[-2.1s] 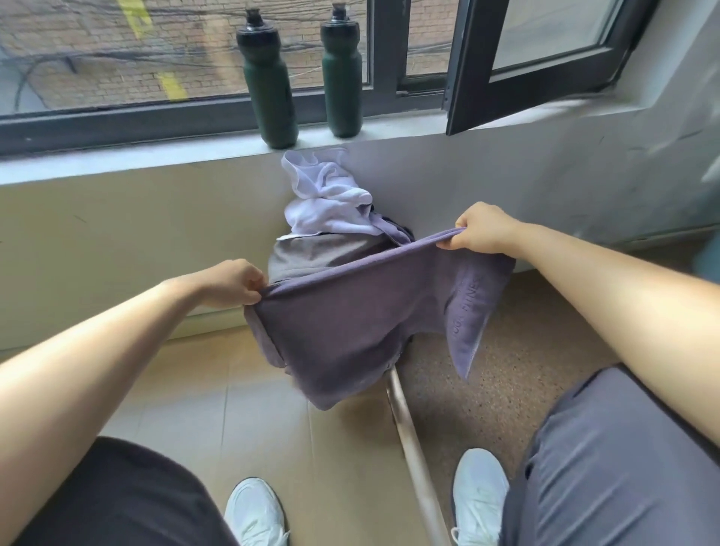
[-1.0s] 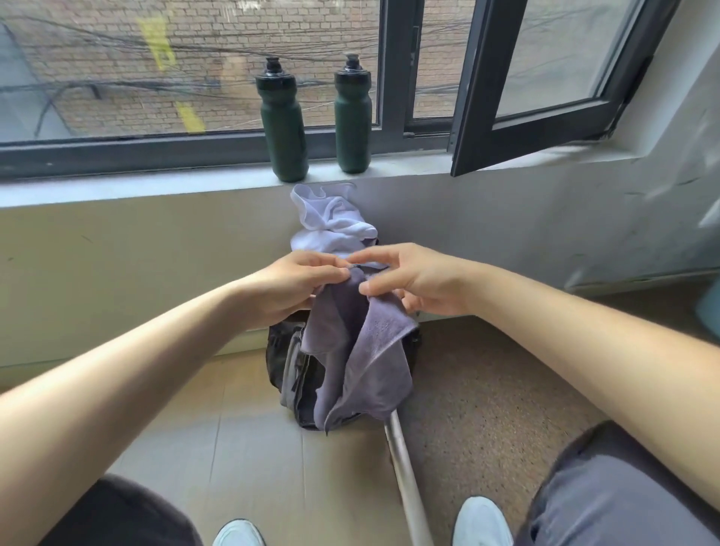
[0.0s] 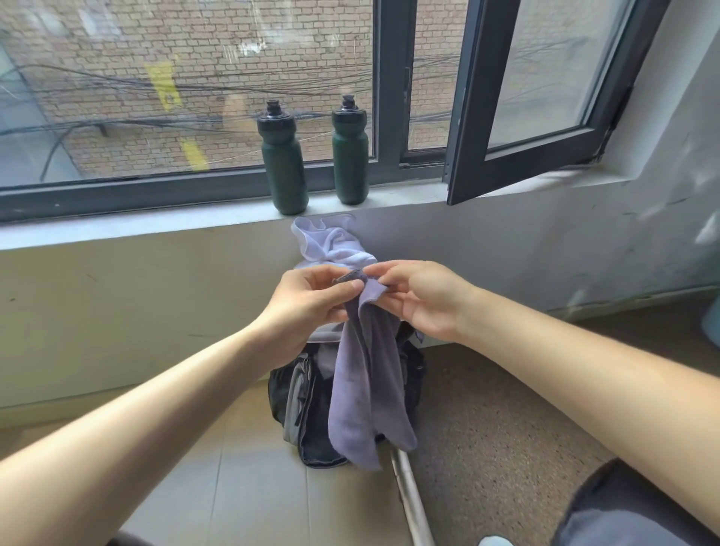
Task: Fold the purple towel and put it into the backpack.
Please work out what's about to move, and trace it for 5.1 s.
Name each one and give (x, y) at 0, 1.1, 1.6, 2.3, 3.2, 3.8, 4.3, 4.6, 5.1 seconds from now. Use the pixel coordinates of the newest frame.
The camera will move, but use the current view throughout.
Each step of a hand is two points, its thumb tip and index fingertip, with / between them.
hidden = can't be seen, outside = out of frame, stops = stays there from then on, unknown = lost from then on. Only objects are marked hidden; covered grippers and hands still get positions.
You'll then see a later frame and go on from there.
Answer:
purple towel: (368, 371) (368, 361) (394, 326) (414, 308) (357, 319) (356, 303) (364, 355) (366, 354) (379, 347)
left hand: (358, 286)/(362, 284) (355, 297)/(350, 280) (335, 316)/(352, 310) (368, 340)/(351, 344) (275, 265)/(269, 242) (280, 238)/(277, 253) (359, 259)/(358, 268) (358, 262)/(363, 268) (374, 308)/(375, 272)
right hand: (384, 289)/(363, 276) (369, 276)/(376, 287) (409, 222)/(412, 233) (440, 194)/(442, 206) (453, 244)/(456, 249) (443, 235)/(448, 241) (369, 269)/(379, 270) (385, 280)/(373, 270) (388, 261)/(384, 258)

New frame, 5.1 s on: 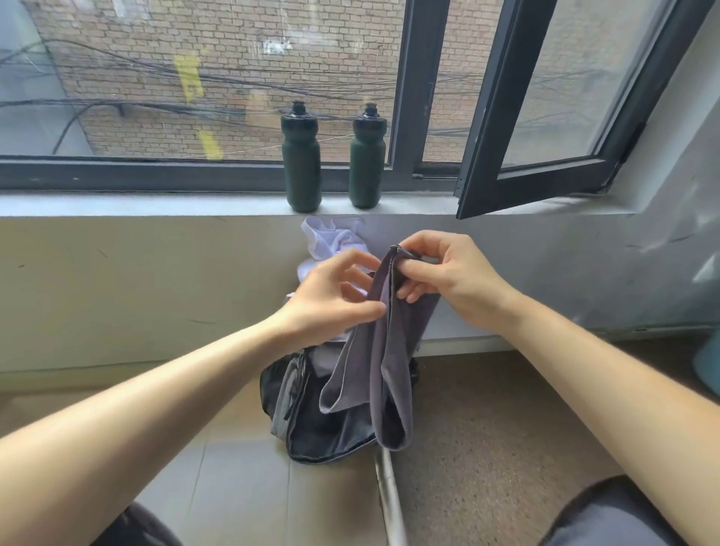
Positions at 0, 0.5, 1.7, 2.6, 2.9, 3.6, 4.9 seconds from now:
purple towel: (380, 347) (385, 327) (429, 310) (440, 295) (436, 307) (413, 306) (382, 334)
left hand: (379, 309)/(383, 275) (376, 304)/(386, 279) (409, 371)/(399, 352) (396, 372)/(377, 384) (369, 356)/(360, 348) (317, 288)/(324, 291) (369, 286)/(366, 279)
right hand: (397, 265)/(393, 262) (405, 255)/(404, 250) (474, 233)/(470, 225) (492, 223)/(490, 214) (510, 236)/(504, 231) (491, 263)/(492, 268) (376, 281)/(386, 285)

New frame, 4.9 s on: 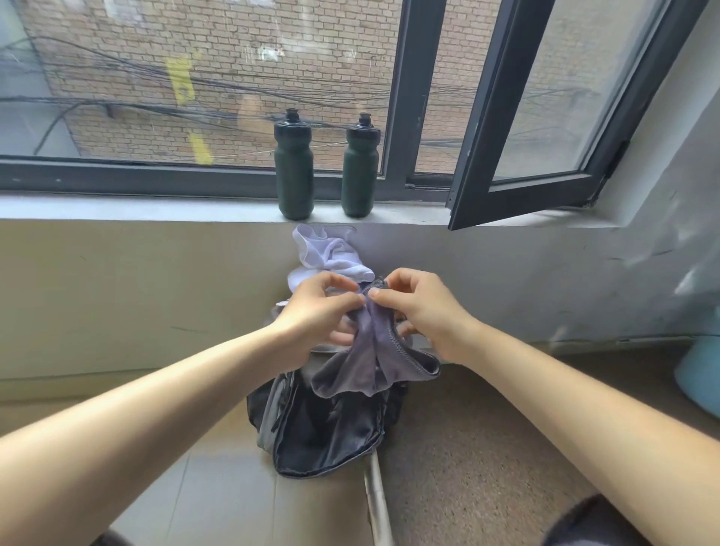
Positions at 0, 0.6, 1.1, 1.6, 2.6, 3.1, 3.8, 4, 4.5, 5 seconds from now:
purple towel: (374, 347) (372, 332) (376, 309) (387, 351) (406, 321) (405, 313) (373, 298) (376, 297) (374, 310) (339, 371)
left hand: (362, 297)/(358, 290) (341, 266)/(343, 255) (364, 295)/(364, 293) (384, 312)/(379, 313) (358, 304)/(350, 289) (366, 275)/(339, 255) (348, 290)/(351, 283) (348, 304)/(350, 278) (321, 307)/(337, 291) (342, 380)/(343, 370)
right hand: (369, 292)/(379, 296) (374, 292)/(389, 290) (407, 281)/(411, 266) (377, 289)/(392, 300) (420, 268)/(406, 281) (420, 256)/(409, 261) (397, 307)/(392, 279) (405, 302)/(396, 270) (419, 310)/(404, 307) (398, 356)/(364, 369)

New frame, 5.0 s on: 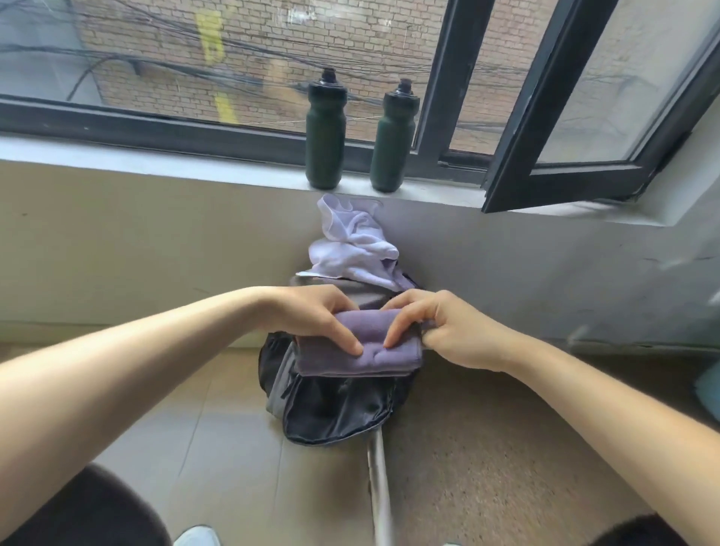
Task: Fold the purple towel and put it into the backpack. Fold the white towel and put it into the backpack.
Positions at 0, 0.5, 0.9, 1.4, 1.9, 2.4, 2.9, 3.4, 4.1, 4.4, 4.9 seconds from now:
purple towel: (360, 344) (307, 340) (357, 357) (367, 363) (361, 360) (353, 356) (345, 351) stops
white towel: (353, 244) (353, 244) (353, 244) (353, 244) (353, 244) (353, 244) (350, 245) (350, 239) (267, 209) (273, 265) (322, 325)
left hand: (363, 354)/(363, 345) (291, 345)/(292, 329) (339, 361)/(342, 347) (338, 369)/(345, 367) (336, 384)/(351, 356) (322, 357)/(318, 363) (338, 279)/(323, 260) (311, 223)/(318, 232) (262, 117)/(270, 136) (318, 163)/(320, 169) (334, 200)/(318, 210)
right hand: (421, 336)/(386, 345) (393, 402)/(406, 388) (377, 402)/(377, 403) (393, 387)/(392, 386) (394, 395)/(390, 395) (401, 346)/(411, 333) (397, 287)/(397, 286) (410, 241)/(413, 254) (385, 284)/(395, 277) (336, 258)/(346, 206) (351, 258)/(345, 259)

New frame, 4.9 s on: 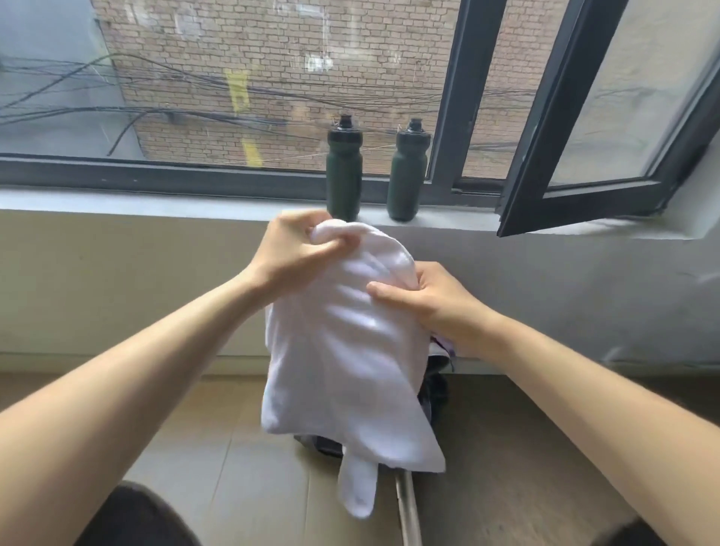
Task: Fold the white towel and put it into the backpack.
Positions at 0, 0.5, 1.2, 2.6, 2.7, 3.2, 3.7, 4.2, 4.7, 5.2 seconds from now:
white towel: (349, 355) (372, 364) (395, 358) (413, 364) (405, 364) (407, 358) (400, 367) (437, 352) (448, 334) (447, 318)
left hand: (354, 236)/(340, 246) (301, 289)/(304, 296) (261, 277)/(261, 286) (400, 279)/(414, 287) (400, 276)/(414, 284) (397, 270)/(411, 282) (416, 288)/(415, 289) (424, 337)/(416, 335) (440, 309)/(411, 304) (386, 322)/(375, 316)
right hand: (372, 290)/(366, 290) (418, 344)/(452, 348) (496, 323)/(532, 334) (412, 276)/(424, 283) (413, 274)/(425, 285) (412, 275)/(425, 286) (408, 304)/(409, 305) (439, 272)/(436, 272) (439, 245)/(442, 255) (468, 227)/(469, 241)

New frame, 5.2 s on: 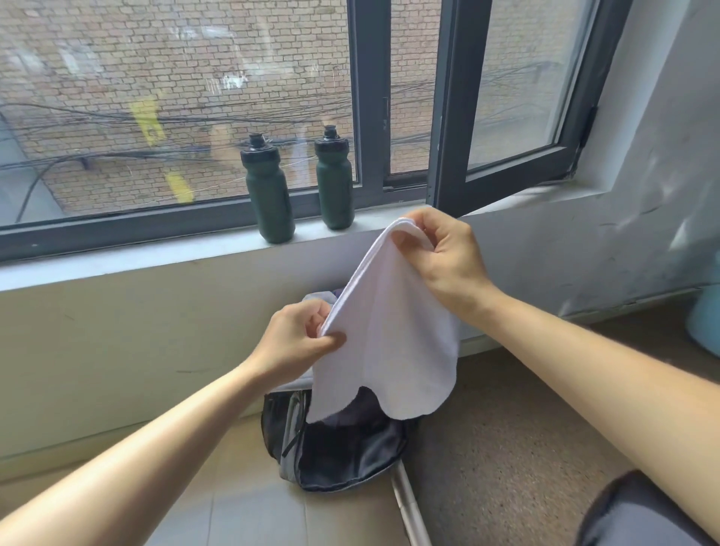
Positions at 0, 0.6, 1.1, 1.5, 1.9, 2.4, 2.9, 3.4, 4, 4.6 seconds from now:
white towel: (388, 326) (351, 311) (348, 344) (363, 373) (357, 373) (368, 365) (384, 334) (393, 318) (396, 310) (375, 332)
left hand: (339, 339)/(324, 336) (271, 265)/(258, 288) (286, 263)/(287, 280) (350, 280)/(348, 295) (355, 310)/(353, 290) (359, 340)/(360, 315) (372, 318)/(358, 322) (337, 388)/(340, 377) (315, 334)/(310, 335) (285, 305)/(284, 312)
right hand: (392, 228)/(397, 242) (432, 230)/(441, 250) (409, 251)/(424, 270) (354, 282)/(363, 298) (361, 293)/(352, 278) (372, 267)/(379, 269) (381, 244)/(393, 249) (416, 228)/(424, 232) (462, 236)/(467, 245) (448, 269)/(454, 279)

